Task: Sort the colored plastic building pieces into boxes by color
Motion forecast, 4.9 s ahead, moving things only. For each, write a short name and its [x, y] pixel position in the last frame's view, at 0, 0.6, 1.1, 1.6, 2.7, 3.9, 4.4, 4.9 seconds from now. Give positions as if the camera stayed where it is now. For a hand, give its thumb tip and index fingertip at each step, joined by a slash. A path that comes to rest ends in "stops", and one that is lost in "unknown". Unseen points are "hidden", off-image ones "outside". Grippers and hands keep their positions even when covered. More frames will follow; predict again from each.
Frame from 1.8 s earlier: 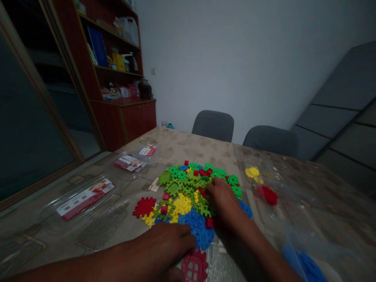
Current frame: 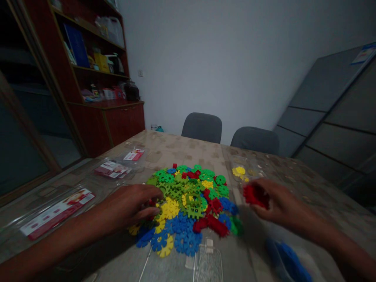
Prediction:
red window building piece: [256, 195] [256, 198] [257, 207] stops
left hand: [157, 209]/[156, 208] [151, 195]/[151, 195] [137, 204]/[146, 196] [166, 224]/[167, 210] [172, 220]/[171, 215] [177, 259]/[177, 253] [173, 260]/[181, 240] [165, 244]/[171, 241]
right hand: [251, 205]/[248, 199] [259, 206]/[245, 190] unknown

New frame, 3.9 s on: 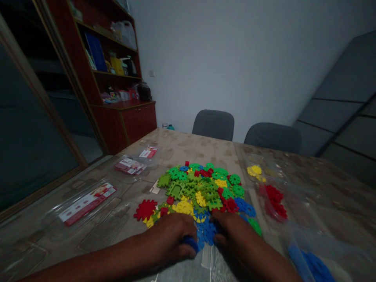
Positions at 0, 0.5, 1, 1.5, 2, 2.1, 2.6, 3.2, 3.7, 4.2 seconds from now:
bunch of blue snowflake discs: [200, 235] [200, 234] [199, 228] [196, 229] [198, 231] [198, 229] [203, 226] [339, 249] [335, 258] [331, 271]
left hand: [193, 255]/[193, 249] [189, 256]/[196, 237] [181, 240]/[186, 237] [185, 239]/[190, 223] [183, 239]/[188, 227] [185, 240]/[189, 227] [197, 239]/[192, 224] [183, 195]/[181, 198] [143, 211]/[156, 194] [139, 215]/[152, 203]
right hand: [220, 241]/[211, 228] [219, 239]/[213, 227] [214, 235]/[207, 228] [209, 244]/[205, 225] [208, 243]/[205, 233] [208, 241]/[205, 233] [204, 237]/[198, 221] [333, 240]/[328, 239] [258, 242]/[249, 225] [239, 233]/[227, 222]

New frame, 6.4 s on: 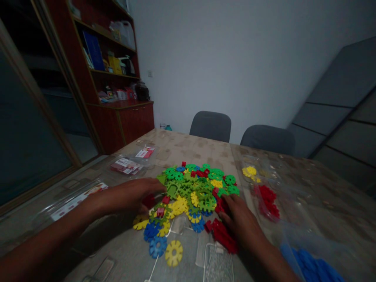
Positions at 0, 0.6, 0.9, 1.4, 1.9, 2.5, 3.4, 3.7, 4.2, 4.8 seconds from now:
red toothed square piece: [149, 202] [149, 197] [162, 201] [193, 254] [196, 267] [189, 267] [249, 205] [279, 197] [294, 194] [275, 195]
red toothed building piece: hidden [224, 207] [195, 256] hidden hidden hidden hidden hidden hidden hidden
red notched building piece: [224, 236] [224, 236] [224, 236] [224, 236] [224, 236] [224, 236] [224, 236] [230, 241] [227, 237] [253, 202]
left hand: [143, 215]/[163, 199] [145, 205]/[149, 198] [162, 210]/[164, 202] [194, 271]/[196, 246] [177, 214]/[182, 210] [160, 216]/[167, 207] [185, 216]/[192, 218] [220, 245]/[227, 237] [222, 244]/[222, 238] [249, 211]/[256, 203]
right hand: [222, 211]/[219, 199] [216, 209]/[216, 204] [192, 271]/[195, 247] [220, 229]/[211, 233] outside/[193, 249] outside/[186, 250] [258, 208]/[250, 204] [290, 201]/[280, 199] [307, 196]/[296, 193] [284, 194]/[279, 193]

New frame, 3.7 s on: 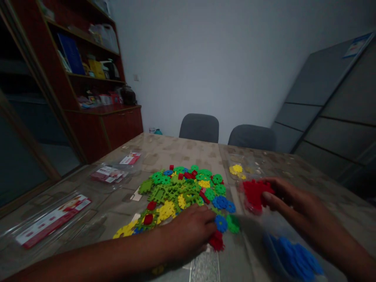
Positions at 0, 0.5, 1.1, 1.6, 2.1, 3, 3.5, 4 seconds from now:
red toothed square piece: [258, 191] [271, 187] [258, 190] [253, 191] stops
red notched building piece: [215, 239] [213, 235] [235, 198] [258, 197] [258, 203] hidden hidden hidden
small stack of blue snowflake discs: hidden hidden hidden hidden hidden [142, 240] [147, 229] [129, 254]
few blue snowflake discs: [221, 223] [221, 223] [221, 223] [221, 223] [221, 223] [202, 240] [190, 250] [189, 238]
left hand: [208, 244]/[214, 235] [210, 242]/[209, 237] [233, 207]/[240, 199] [256, 201]/[264, 188] [248, 193]/[255, 195] unknown
right hand: [264, 193]/[258, 192] [280, 187]/[273, 185] [265, 188]/[261, 187] [274, 189]/[263, 187] [275, 189]/[266, 188] [217, 219]/[209, 223] [196, 245]/[186, 251] [195, 245]/[186, 221]

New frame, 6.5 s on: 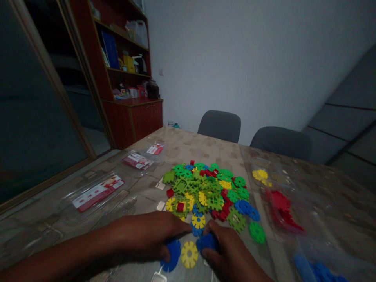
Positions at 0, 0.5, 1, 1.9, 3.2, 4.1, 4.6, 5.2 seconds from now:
small stack of blue snowflake discs: hidden hidden [175, 244] [195, 244] hidden hidden hidden hidden
olive green arch frame piece: hidden hidden hidden hidden [182, 186] [186, 199] [197, 236] [196, 240]
olive green window grid piece: hidden hidden hidden hidden [214, 201] [203, 203] [208, 214] [208, 210]
right hand: [209, 256]/[202, 245] [215, 256]/[201, 239] [213, 257]/[200, 240] [200, 258]/[201, 248] [242, 233]/[228, 208] [210, 221]/[206, 194] [217, 226]/[207, 207] [212, 244]/[205, 246]

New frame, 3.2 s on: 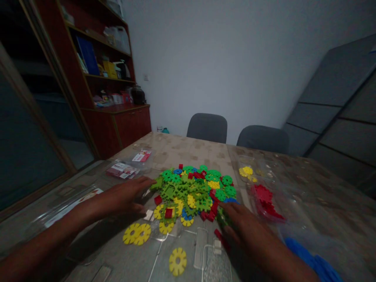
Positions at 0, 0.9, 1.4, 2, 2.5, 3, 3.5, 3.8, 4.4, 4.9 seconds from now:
olive green arch frame piece: [170, 191] [175, 204] [186, 240] [186, 245] [186, 248] [186, 245] [197, 263] [198, 263] [198, 265] [201, 253]
olive green window grid piece: [203, 202] [192, 205] [197, 216] [195, 212] stops
left hand: [141, 207]/[157, 185] [170, 209]/[181, 200] [181, 235]/[191, 222] [168, 244]/[172, 236] [167, 279]/[176, 237] [167, 280]/[176, 243] [167, 267]/[173, 250] outside/[177, 250] [164, 250]/[166, 237] [160, 230]/[172, 215]
right hand: [229, 230]/[216, 207] [199, 223]/[195, 197] [207, 227]/[196, 209] [201, 246]/[195, 249] [198, 272]/[189, 244] [195, 266]/[187, 246] [207, 250]/[198, 257] [211, 251]/[203, 236] outside/[197, 241] [209, 277]/[199, 235]

